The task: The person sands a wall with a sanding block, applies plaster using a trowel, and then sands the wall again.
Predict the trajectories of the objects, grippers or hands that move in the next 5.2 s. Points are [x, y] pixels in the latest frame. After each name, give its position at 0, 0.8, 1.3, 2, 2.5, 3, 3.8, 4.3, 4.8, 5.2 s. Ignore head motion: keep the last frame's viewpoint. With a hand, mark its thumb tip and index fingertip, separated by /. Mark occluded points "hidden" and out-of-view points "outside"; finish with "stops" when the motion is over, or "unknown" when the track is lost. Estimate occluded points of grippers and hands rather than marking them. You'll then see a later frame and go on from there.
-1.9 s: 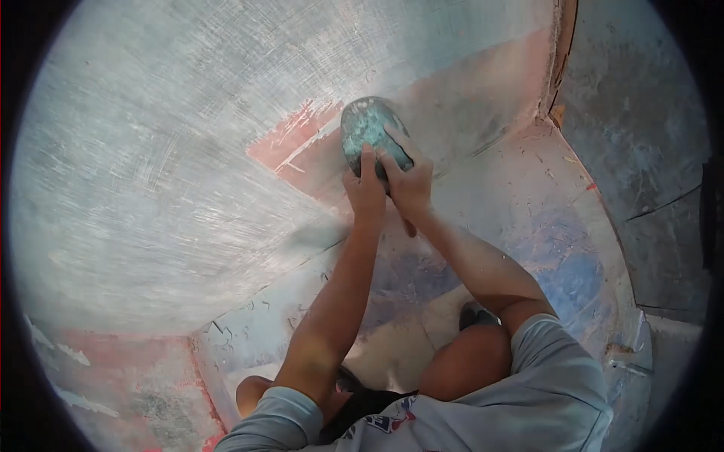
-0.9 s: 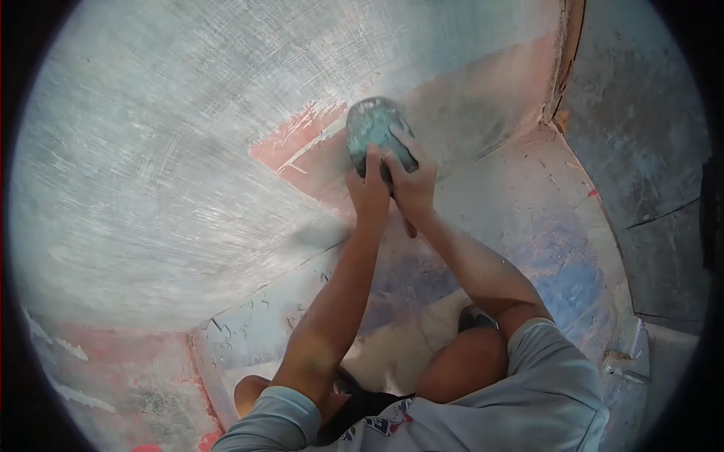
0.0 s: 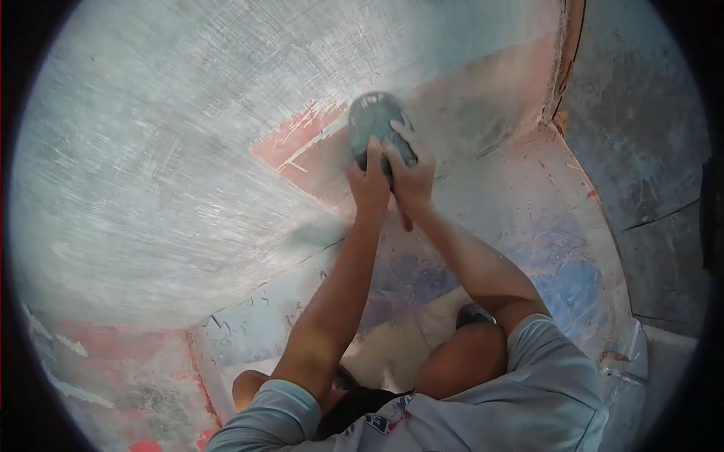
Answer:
oval metal trowel with wooden handle: [381, 138] [380, 130] [386, 126] [387, 132] [391, 104] [428, 98] [363, 186] [353, 173] [349, 167] [339, 178]
left hand: [367, 135]/[381, 139] [366, 133]/[378, 138] [375, 126]/[387, 132] [374, 127]/[386, 137] [383, 110]/[391, 115] [418, 91]/[427, 110] [347, 187]/[368, 202] [345, 198]/[358, 180] [346, 205]/[349, 182] [356, 210]/[355, 186]
right hand: [390, 140]/[393, 121] [390, 141]/[393, 121] [393, 133]/[399, 114] [394, 134]/[400, 115] [400, 117]/[406, 98] [436, 110]/[457, 90] [370, 207]/[399, 159] [360, 166]/[365, 165] [348, 177]/[366, 161] [326, 208]/[347, 161]

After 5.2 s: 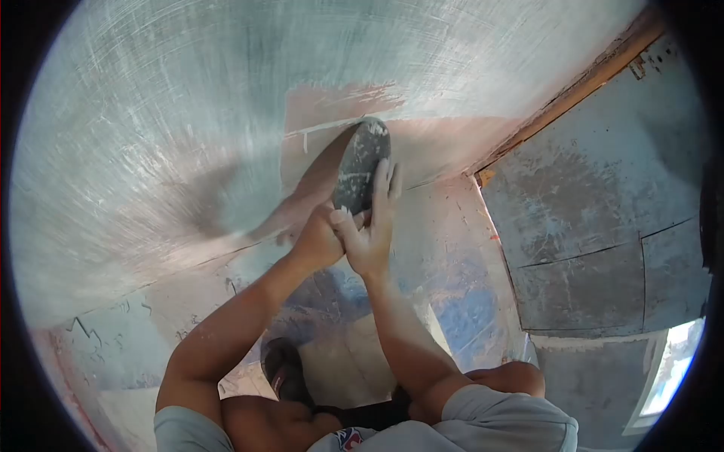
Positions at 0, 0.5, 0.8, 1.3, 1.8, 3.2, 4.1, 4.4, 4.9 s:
oval metal trowel with wooden handle: [359, 175] [361, 161] [345, 173] [352, 167] [365, 158] stops
left hand: [364, 217]/[362, 190] [375, 207]/[369, 177] [365, 214]/[359, 191] [368, 215]/[364, 196] [376, 212]/[372, 191] [380, 209]/[375, 185] [387, 207]/[380, 188] [390, 206]/[382, 185] [390, 202]/[384, 180]
right hand: [338, 208]/[385, 161] [328, 188]/[367, 138] [322, 197]/[356, 145] [332, 192]/[365, 144] [342, 187]/[373, 138] [344, 186]/[376, 140] stops

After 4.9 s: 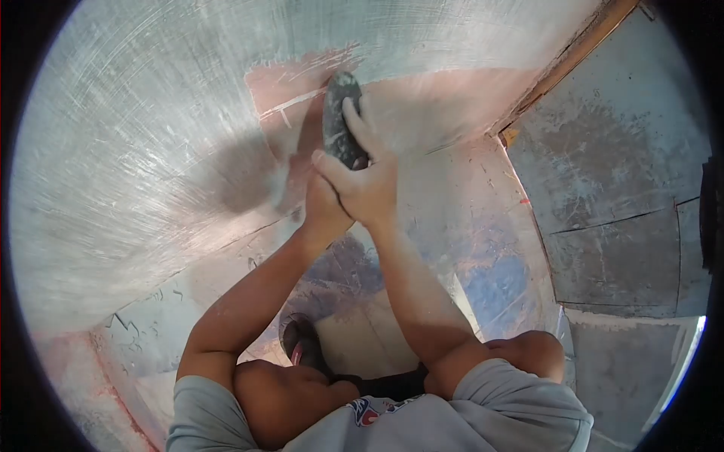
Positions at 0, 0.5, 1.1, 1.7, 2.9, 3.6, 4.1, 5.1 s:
oval metal trowel with wooden handle: [343, 127] [368, 108] [343, 130] [368, 112] [341, 139] [344, 124] [344, 121] [352, 111]
left hand: [374, 166]/[368, 145] [385, 163]/[378, 145] [380, 175]/[365, 143] [390, 167]/[376, 146] [340, 153]/[349, 151] [333, 143]/[338, 135] [338, 137]/[340, 132] [350, 130]/[352, 133]
right hand: [324, 153]/[354, 100] [341, 135]/[371, 90] [327, 152]/[362, 101] [343, 139]/[375, 96] [348, 149]/[378, 114] [349, 131]/[370, 107] [350, 129]/[370, 108] [359, 118]/[374, 102]

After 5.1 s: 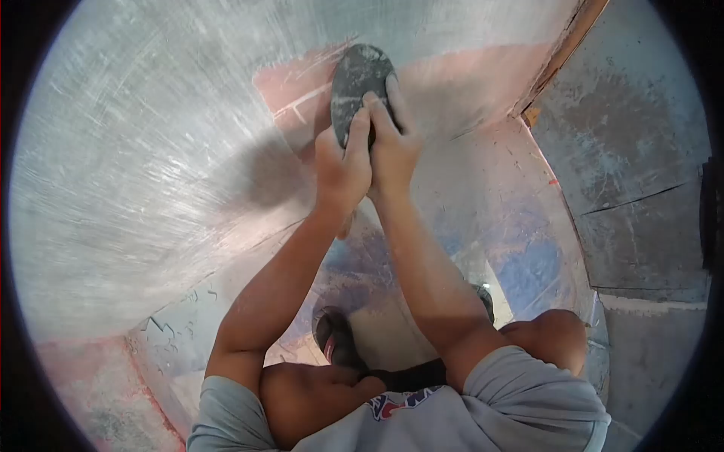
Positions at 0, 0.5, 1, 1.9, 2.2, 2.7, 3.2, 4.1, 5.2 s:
oval metal trowel with wooden handle: [361, 102] [348, 125] [347, 121] [354, 106] [361, 99] [353, 121] [364, 112] [367, 109] [368, 96]
left hand: [360, 120]/[364, 123] [350, 138]/[356, 137] [349, 138]/[354, 135] [357, 134]/[357, 127] [361, 123]/[363, 123] [354, 134]/[361, 138] [360, 128]/[363, 128] [358, 123]/[351, 111] [354, 114]/[355, 111]
right hand: [368, 107]/[383, 90] [358, 124]/[371, 104] [355, 123]/[367, 103] [361, 109]/[373, 90] [367, 104]/[380, 86] [364, 118]/[378, 101] [370, 114]/[390, 96] [372, 106]/[402, 91] [373, 96]/[408, 81]

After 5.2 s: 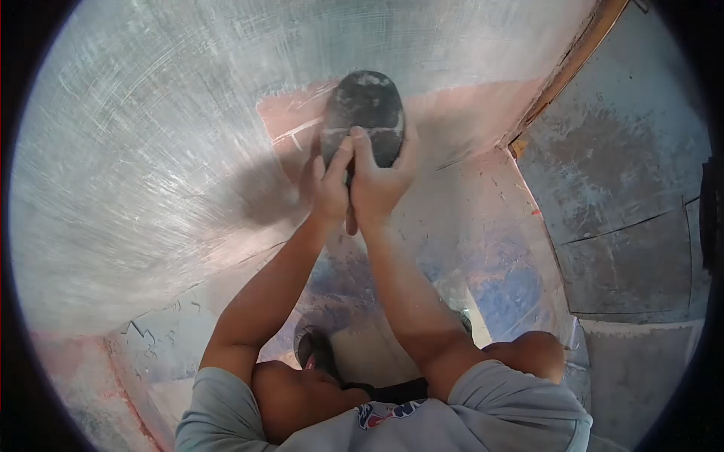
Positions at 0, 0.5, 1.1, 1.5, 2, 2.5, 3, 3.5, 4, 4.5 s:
oval metal trowel with wooden handle: [363, 129] [377, 125] [377, 128] [351, 151] [353, 165] [353, 139] [350, 129] [354, 160] [357, 160] [358, 140]
left hand: [349, 146]/[349, 141] [364, 130]/[374, 132] [354, 136]/[358, 132] [347, 164]/[354, 159] [350, 173]/[360, 168] [352, 164]/[364, 163] [351, 151]/[362, 148] [352, 170]/[362, 162] [355, 170]/[366, 167] [358, 158]/[370, 164]
right hand: [369, 131]/[403, 118] [381, 126]/[417, 114] [373, 126]/[409, 113] [360, 149]/[383, 128] [357, 159]/[371, 138] [358, 147]/[370, 123] [356, 132]/[369, 108] [356, 154]/[369, 129] [360, 155]/[373, 131] [363, 141]/[374, 118]

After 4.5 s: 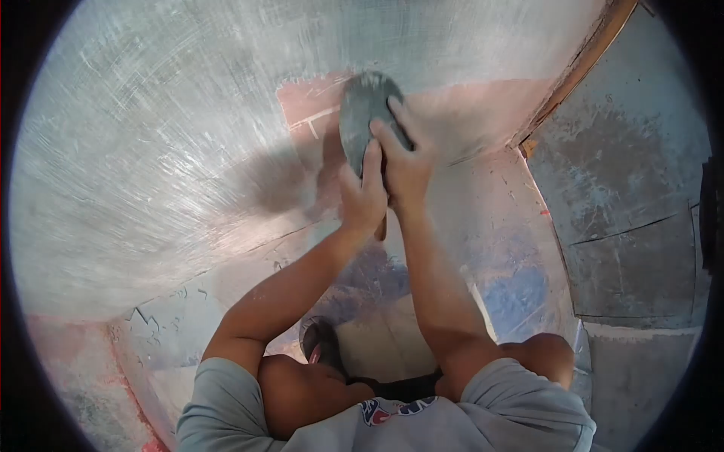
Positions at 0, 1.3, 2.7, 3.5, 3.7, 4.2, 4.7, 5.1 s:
oval metal trowel with wooden handle: [373, 129] [372, 121] [379, 124] [368, 151] [367, 151] [365, 138] [363, 122] [363, 136]
left hand: [373, 145]/[384, 153] [366, 141]/[372, 140] [383, 140]/[384, 134] [357, 168]/[359, 156] [358, 155]/[365, 152] [355, 128]/[355, 125] [352, 118]/[359, 120] [352, 132]/[354, 127]
right hand: [378, 130]/[390, 109] [378, 122]/[390, 103] [386, 119]/[397, 101] [372, 153]/[398, 128] [372, 149]/[400, 119] [370, 139]/[387, 113] [370, 125]/[389, 98] [370, 136]/[387, 110]

